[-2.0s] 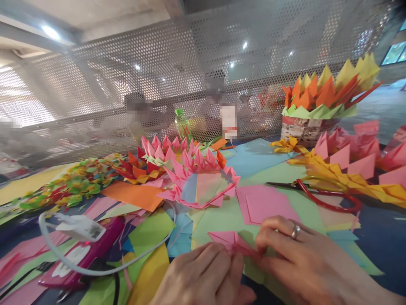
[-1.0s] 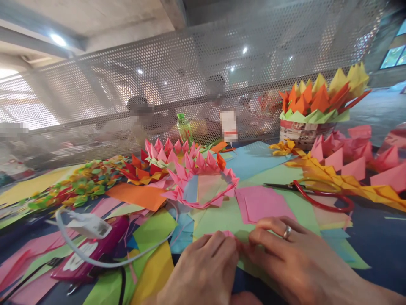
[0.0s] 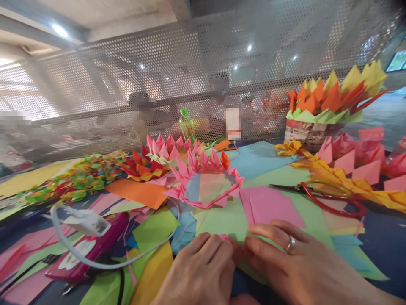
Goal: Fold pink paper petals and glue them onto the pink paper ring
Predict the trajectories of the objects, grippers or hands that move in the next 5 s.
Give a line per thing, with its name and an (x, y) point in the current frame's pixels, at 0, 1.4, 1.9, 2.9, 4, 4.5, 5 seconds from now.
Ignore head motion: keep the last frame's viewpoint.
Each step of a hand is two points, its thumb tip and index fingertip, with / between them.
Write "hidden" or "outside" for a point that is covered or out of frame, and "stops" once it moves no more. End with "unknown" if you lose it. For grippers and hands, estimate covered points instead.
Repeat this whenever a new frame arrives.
folded pink paper petal: (230, 242) (225, 245) (221, 262) (258, 193) (233, 196) (211, 182) (216, 194)
dark blue hot glue gun: hidden hidden hidden hidden hidden (307, 194) (290, 253)
left hand: (257, 298)/(236, 258) (232, 256)/(214, 242) (218, 278)/(230, 231) (255, 189)/(249, 200) (237, 189)/(239, 203) (216, 178)/(212, 185) (221, 186)/(211, 192)
right hand: (266, 258)/(245, 254) (268, 264)/(245, 260) (268, 275)/(241, 259) (288, 249)/(262, 237) unknown

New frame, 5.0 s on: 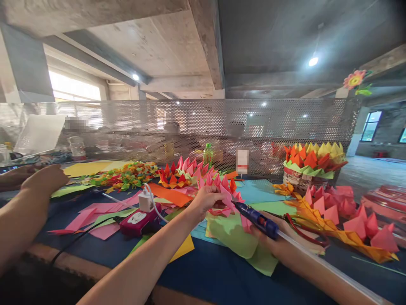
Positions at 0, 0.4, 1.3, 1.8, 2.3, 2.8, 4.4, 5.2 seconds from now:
folded pink paper petal: (226, 200) (228, 200) (228, 199) (228, 199) (227, 197) (225, 194) (223, 188) (221, 187)
dark blue hot glue gun: (259, 221) (258, 222) (258, 222) (258, 222) (259, 222) (259, 223) (307, 247) hidden
left hand: (230, 196)/(224, 198) (233, 197)/(227, 200) (234, 198)/(228, 200) (234, 199)/(227, 200) (230, 195)/(226, 197) (229, 191)/(224, 194) (225, 186)/(220, 189) (224, 185)/(219, 188)
right hand: (252, 226)/(254, 231) (253, 228)/(252, 232) (252, 227)/(253, 233) (253, 228)/(253, 233) (254, 228)/(255, 235) (254, 228)/(256, 235) (298, 256)/(306, 250) unknown

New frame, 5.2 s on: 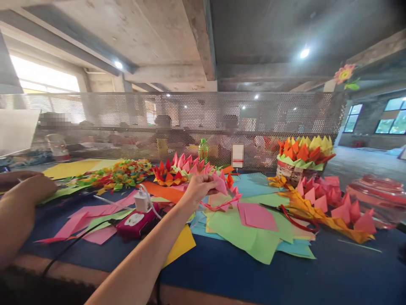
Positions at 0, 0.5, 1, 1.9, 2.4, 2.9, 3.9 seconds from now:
folded pink paper petal: (219, 183) (208, 174) (217, 182) (247, 218) (248, 239) (253, 254) (252, 250)
pink paper petal ring: (219, 193) (210, 193) (211, 208) (240, 217) (241, 216) (241, 214) (256, 214)
left hand: (222, 181)/(217, 184) (210, 169)/(208, 171) (220, 181)/(218, 183) (246, 222)/(248, 229) (248, 237)/(249, 242) (251, 248)/(255, 255) (253, 251)/(247, 262)

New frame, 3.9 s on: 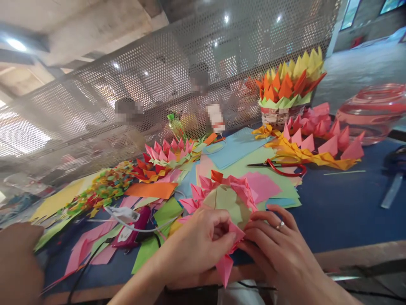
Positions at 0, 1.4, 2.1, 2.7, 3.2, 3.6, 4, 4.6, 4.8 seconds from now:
pink paper petal ring: (222, 213) (219, 219) (218, 219) (218, 218) (218, 220) stops
left hand: (236, 234)/(231, 247) outside/(223, 232) (227, 251)/(232, 224) (227, 252)/(236, 228) (225, 251)/(235, 227) (224, 256)/(236, 229) (225, 254)/(235, 228) (221, 258)/(235, 229) (219, 256)/(234, 228)
right hand: (242, 239)/(243, 240) (237, 243)/(240, 245) (241, 240)/(243, 246) (241, 237)/(238, 250) (239, 249)/(242, 253) (236, 249)/(244, 262) (245, 255)/(241, 255) (240, 256)/(239, 258) (250, 256)/(241, 244)

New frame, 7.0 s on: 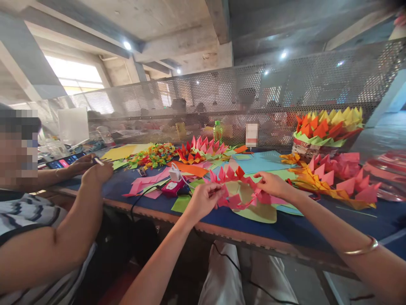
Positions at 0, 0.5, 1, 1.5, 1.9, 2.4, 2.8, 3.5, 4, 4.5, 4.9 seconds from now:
pink paper petal ring: (239, 189) (237, 187) (232, 191) (225, 191) (224, 185) (231, 186) (234, 188) (232, 187) (231, 187) (229, 185) (232, 187)
left hand: (226, 191)/(226, 196) (220, 189)/(220, 191) (209, 196)/(217, 189) (200, 213)/(205, 210) (212, 199)/(216, 196) (231, 193)/(230, 189) (233, 193)/(233, 193) (231, 196)/(229, 194) (230, 196)/(229, 193) (221, 193)/(228, 192) (228, 196)/(232, 196)
right hand: (254, 183)/(254, 180) (253, 182)/(254, 181) (254, 180)/(252, 174) (231, 217)/(227, 204) (232, 195)/(233, 192) (242, 194)/(241, 189) (241, 186)/(244, 192) (232, 184)/(240, 192) (232, 184)/(235, 190) (234, 189)/(234, 193) (239, 196)/(243, 203)

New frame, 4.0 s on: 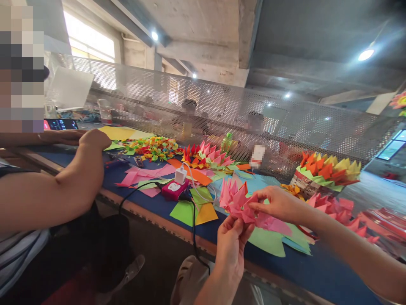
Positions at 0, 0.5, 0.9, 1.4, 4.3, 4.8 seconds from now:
pink paper petal ring: (249, 207) (245, 204) (249, 207) (251, 211) (279, 226) (262, 221)
left hand: (247, 217)/(245, 213) (235, 210)/(242, 211) (241, 215)/(247, 217) (245, 221)/(246, 221) (269, 258)/(277, 253) (268, 248)/(269, 253)
right hand: (251, 204)/(251, 211) (253, 211)/(251, 214) (257, 220)/(260, 229) (262, 223)/(260, 228) (352, 295)/outside unknown

